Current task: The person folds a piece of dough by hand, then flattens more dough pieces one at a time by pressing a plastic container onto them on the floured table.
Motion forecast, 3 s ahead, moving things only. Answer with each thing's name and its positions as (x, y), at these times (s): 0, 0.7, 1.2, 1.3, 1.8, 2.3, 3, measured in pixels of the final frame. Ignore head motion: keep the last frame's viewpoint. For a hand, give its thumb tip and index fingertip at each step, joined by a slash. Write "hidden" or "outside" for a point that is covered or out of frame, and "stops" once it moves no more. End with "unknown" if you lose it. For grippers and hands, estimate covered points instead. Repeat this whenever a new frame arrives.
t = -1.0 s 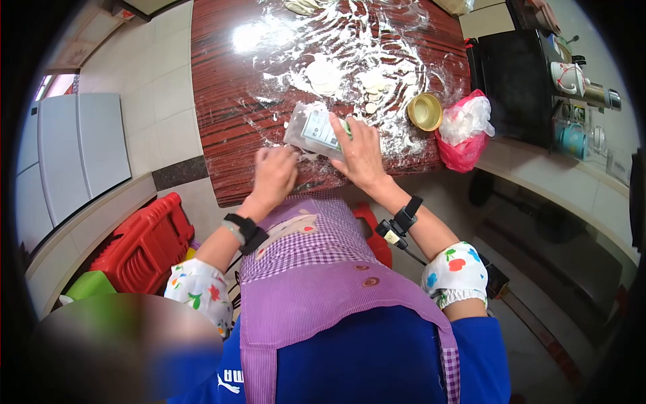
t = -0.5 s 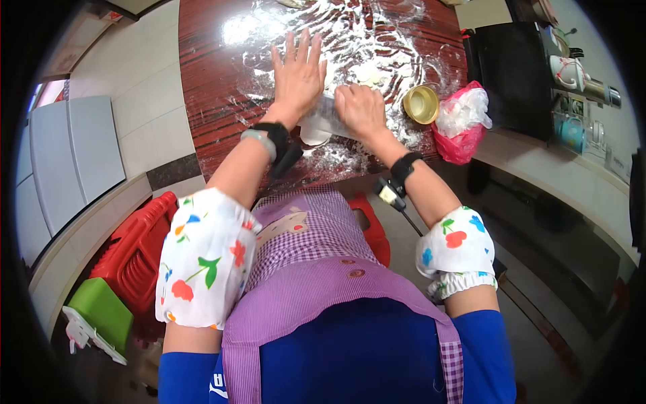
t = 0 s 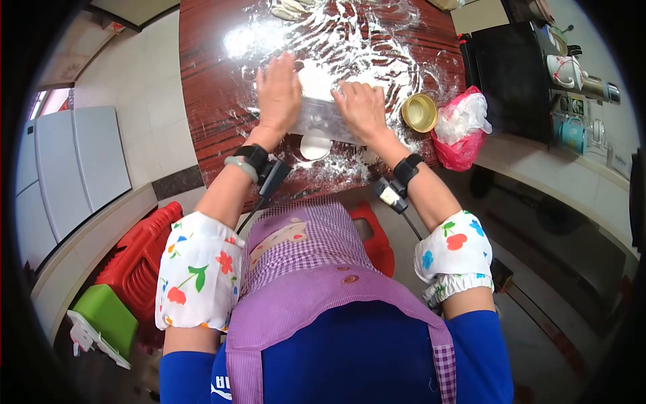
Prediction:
clear plastic container: (325, 119) (350, 103) (358, 112) (350, 112) (318, 118) (309, 151) (328, 122)
left hand: (297, 80)/(293, 61) (314, 138)/(310, 131) (290, 162)/(301, 150) (285, 164)/(298, 149) (303, 169)/(306, 149) (304, 127)/(307, 105) (317, 82)/(320, 54)
right hand: (329, 104)/(340, 91) (344, 131)/(373, 94) (352, 142)/(383, 103) (347, 143)/(375, 103) (320, 147)/(345, 103) (308, 166)/(315, 131) (328, 111)/(340, 94)

